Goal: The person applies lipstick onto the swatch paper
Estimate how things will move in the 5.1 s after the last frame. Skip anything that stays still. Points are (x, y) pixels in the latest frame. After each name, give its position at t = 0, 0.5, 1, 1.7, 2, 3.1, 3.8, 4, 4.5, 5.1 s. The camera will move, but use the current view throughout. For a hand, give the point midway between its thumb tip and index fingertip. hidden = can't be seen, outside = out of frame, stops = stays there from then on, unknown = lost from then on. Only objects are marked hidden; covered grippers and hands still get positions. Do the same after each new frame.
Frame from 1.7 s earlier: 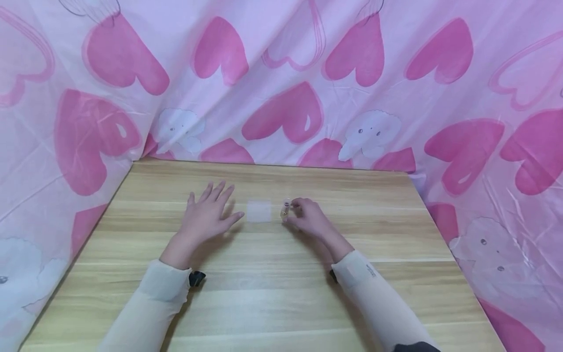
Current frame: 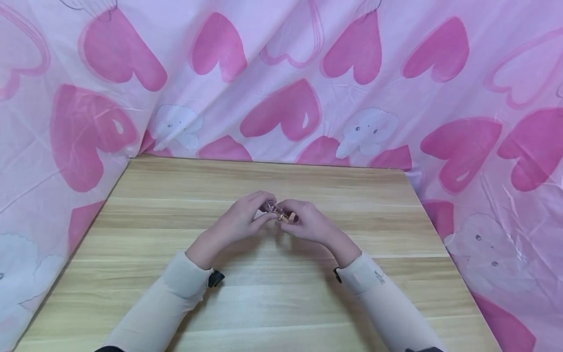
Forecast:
red lipstick in rose-gold tube: (282, 216) (281, 215) (280, 216) (290, 213) (291, 211) (290, 208) (282, 202) stops
clear lipstick cap: (274, 209) (269, 212) (264, 211) (251, 207) (256, 225) (265, 243) stops
left hand: (277, 211) (273, 213) (270, 215) (254, 208) (258, 226) (266, 230) (283, 203) (282, 202) stops
right hand: (277, 221) (276, 221) (277, 223) (290, 219) (290, 216) (287, 213) (280, 208) stops

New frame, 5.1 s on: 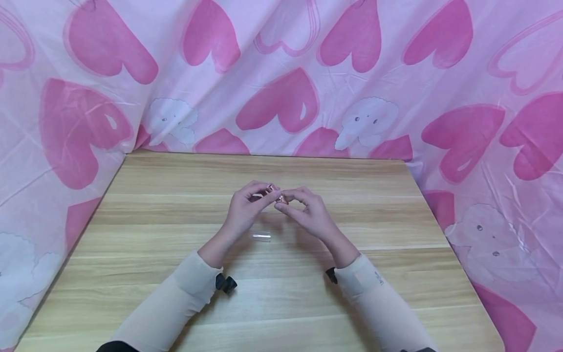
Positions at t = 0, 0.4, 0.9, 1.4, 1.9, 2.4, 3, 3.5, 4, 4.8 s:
red lipstick in rose-gold tube: (279, 196) (276, 193) (276, 193) (276, 193) (276, 192) (277, 192) (276, 191) (276, 191) (275, 191) (274, 185)
left hand: (278, 193) (276, 190) (277, 190) (275, 188) (275, 186) (275, 188) (276, 188) (276, 187) (275, 186) (242, 204)

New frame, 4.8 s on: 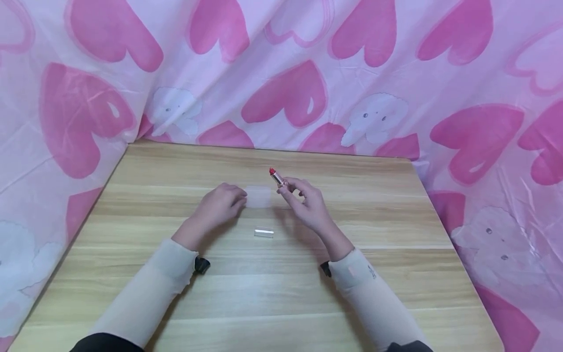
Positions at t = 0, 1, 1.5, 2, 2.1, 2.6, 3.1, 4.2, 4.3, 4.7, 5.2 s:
red lipstick in rose-gold tube: (280, 181) (269, 191) (265, 191) (264, 192) (264, 192) (265, 195) (264, 199) (269, 189) (269, 189) (269, 191) (269, 195)
right hand: (279, 189) (267, 192) (264, 193) (262, 193) (262, 193) (261, 196) (260, 201) (267, 189) (267, 189) (266, 192) (266, 197)

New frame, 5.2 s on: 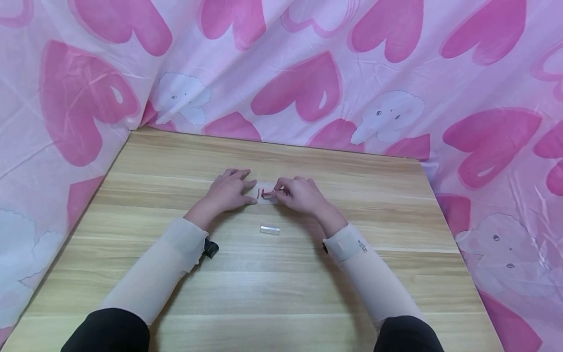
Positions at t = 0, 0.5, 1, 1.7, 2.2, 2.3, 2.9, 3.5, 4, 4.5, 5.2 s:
red lipstick in rose-gold tube: (277, 192) (277, 195) (280, 185) (282, 187) (282, 190) (282, 191) (281, 196) (286, 183) (286, 187) (286, 190) (285, 195)
right hand: (274, 194) (273, 197) (278, 187) (280, 188) (280, 190) (280, 192) (279, 198) (284, 185) (284, 188) (284, 192) (284, 198)

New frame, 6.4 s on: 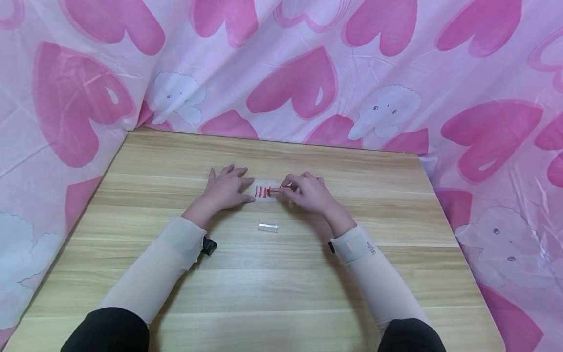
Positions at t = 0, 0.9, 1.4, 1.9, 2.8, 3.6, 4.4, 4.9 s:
red lipstick in rose-gold tube: (281, 189) (281, 184) (282, 179) (280, 177) (280, 179) (278, 180) (290, 176) (291, 177)
clear lipstick cap: (267, 227) (267, 227) (267, 227) (267, 227) (267, 227) (267, 227) (269, 228) (266, 209)
left hand: (254, 189) (253, 184) (261, 179) (277, 177) (277, 174) (276, 177) (270, 228) (272, 211)
right hand: (281, 190) (283, 186) (286, 182) (282, 179) (280, 181) (280, 181) (293, 177) (296, 179)

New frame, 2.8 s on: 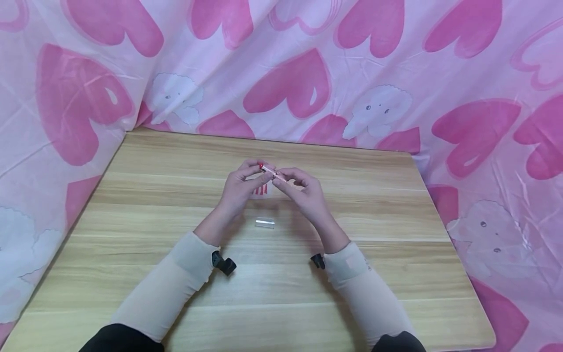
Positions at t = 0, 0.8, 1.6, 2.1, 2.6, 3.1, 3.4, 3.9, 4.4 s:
red lipstick in rose-gold tube: (275, 175) (274, 176) (285, 173) (286, 174) (286, 179) (286, 182) (284, 185) (283, 187) hidden
clear lipstick cap: (265, 223) (265, 223) (266, 224) (263, 206) (264, 183) (264, 180) (270, 184) (272, 186) hidden
left hand: (273, 171) (272, 174) (267, 225) (268, 208) (268, 182) (268, 181) (274, 186) (276, 186) unknown
right hand: (276, 177) (275, 178) (289, 174) (291, 176) (291, 180) (290, 184) (286, 188) (284, 188) unknown

